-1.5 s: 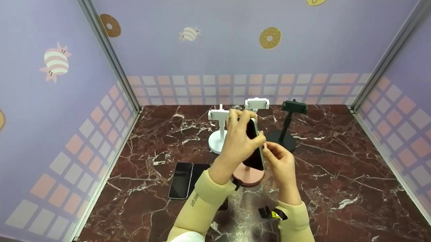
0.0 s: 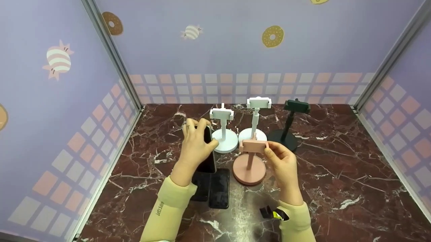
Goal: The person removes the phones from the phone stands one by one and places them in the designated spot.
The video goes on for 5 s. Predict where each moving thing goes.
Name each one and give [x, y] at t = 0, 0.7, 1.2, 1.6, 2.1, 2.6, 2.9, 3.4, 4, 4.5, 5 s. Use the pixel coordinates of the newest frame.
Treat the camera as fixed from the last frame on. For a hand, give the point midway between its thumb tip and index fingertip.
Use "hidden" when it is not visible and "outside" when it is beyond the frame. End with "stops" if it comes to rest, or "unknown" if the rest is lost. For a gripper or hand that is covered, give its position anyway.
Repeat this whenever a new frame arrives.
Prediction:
black smartphone with a light edge: [206, 149] [181, 154] [169, 163] [162, 168] [162, 170] [163, 173] [164, 175] stops
left hand: [209, 131] [187, 137] [174, 146] [169, 150] [168, 153] [170, 155] [172, 157] [172, 157] [175, 158] stops
right hand: [261, 143] [262, 143] [261, 143] [263, 143] [258, 144] [252, 145] [250, 145] [251, 145] [252, 145] [251, 145] [244, 140]

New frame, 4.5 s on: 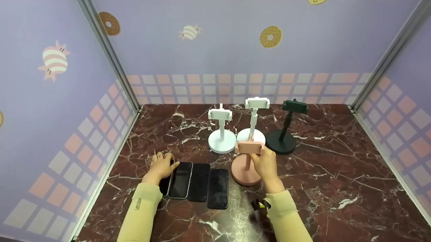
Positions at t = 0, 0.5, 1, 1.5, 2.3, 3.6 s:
pink phone stand: [248, 161] [243, 159] [230, 153] [215, 146] [196, 142] [190, 140]
left hand: [174, 159] [175, 159] [175, 160] [173, 165] [172, 167] [175, 164]
right hand: [249, 146] [243, 140] [228, 133] [211, 126] [195, 124] [186, 126]

